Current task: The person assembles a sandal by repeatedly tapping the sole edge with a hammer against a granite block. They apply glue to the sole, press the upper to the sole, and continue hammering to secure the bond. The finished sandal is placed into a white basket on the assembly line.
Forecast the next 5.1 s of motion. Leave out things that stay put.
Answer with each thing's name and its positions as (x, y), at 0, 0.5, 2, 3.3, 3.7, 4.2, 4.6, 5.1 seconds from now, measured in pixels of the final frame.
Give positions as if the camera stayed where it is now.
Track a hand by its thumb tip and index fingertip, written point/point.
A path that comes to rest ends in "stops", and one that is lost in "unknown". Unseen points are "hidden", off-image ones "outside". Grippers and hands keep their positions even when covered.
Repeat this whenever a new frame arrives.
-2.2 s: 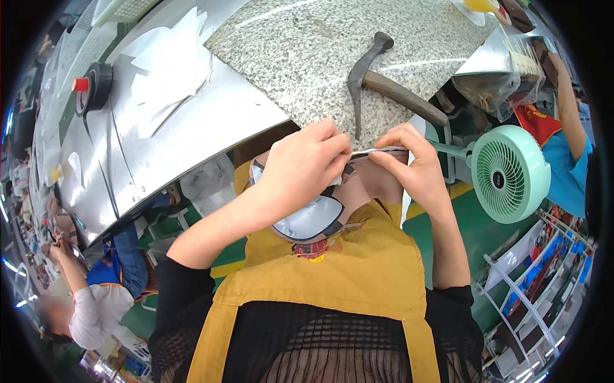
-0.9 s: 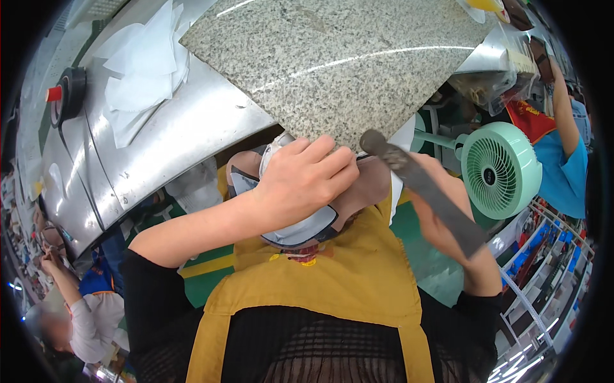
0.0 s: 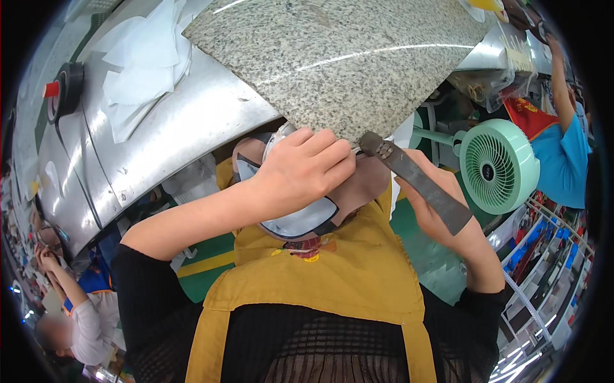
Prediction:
cobbler's hammer with wooden handle: (414, 178) (411, 186) (409, 178) (397, 188) (397, 186) (422, 175) (423, 167) (467, 151)
brown fur-lined shoe upper: (321, 193) (319, 197) (317, 195) (298, 174) (300, 172) (304, 174) (301, 174) (306, 172)
left hand: (328, 172)/(344, 158) (330, 169)/(346, 156) (323, 174)/(336, 162) (347, 210)/(350, 187) (347, 214)/(358, 193) (352, 206)/(362, 180) stops
right hand: (397, 197)/(394, 152) (396, 201)/(391, 156) (393, 202)/(384, 156) (389, 196)/(376, 162) (388, 194)/(373, 162) (413, 184)/(398, 157) (405, 190)/(394, 154) (443, 169)/(436, 163)

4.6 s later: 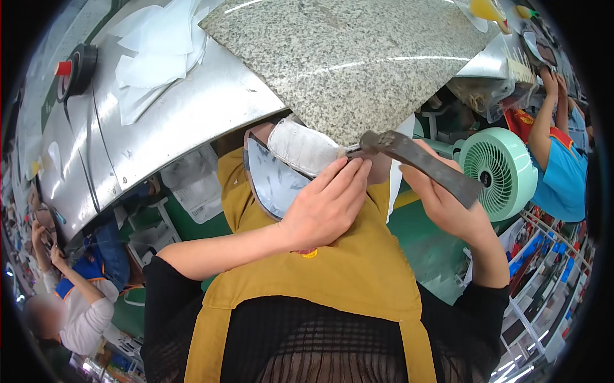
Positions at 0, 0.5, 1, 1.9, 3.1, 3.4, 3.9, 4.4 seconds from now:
cobbler's hammer with wooden handle: (422, 161) (464, 149) (439, 170) (412, 151) (424, 69) stops
brown fur-lined shoe upper: (303, 168) (308, 165) (308, 163) (306, 163) (271, 86) (311, 63) (364, 54) (367, 66)
left hand: (349, 202)/(360, 178) (348, 200)/(362, 176) (346, 195)/(358, 168) (346, 197)/(359, 170) (141, 74)/(172, 52) (181, 49)/(224, 34) (146, 81)/(172, 31) (271, 75)/(293, 41)
right hand: (404, 186)/(394, 149) (442, 166)/(435, 160) (417, 179)/(409, 150) (401, 164)/(390, 140) (427, 198)/(451, 174) (332, 236)/(340, 214) (464, 79)/(449, 44) (456, 37)/(439, 23)

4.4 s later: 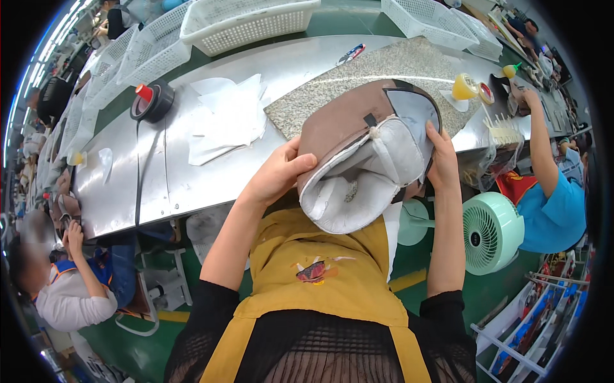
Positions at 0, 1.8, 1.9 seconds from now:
brown fur-lined shoe upper: (366, 153) (320, 114) (319, 116)
left hand: (313, 154)/(323, 135) (296, 147)/(299, 135) (297, 147)/(300, 136)
right hand: (428, 123)/(418, 115) (338, 146)/(342, 142) (339, 149)/(341, 145)

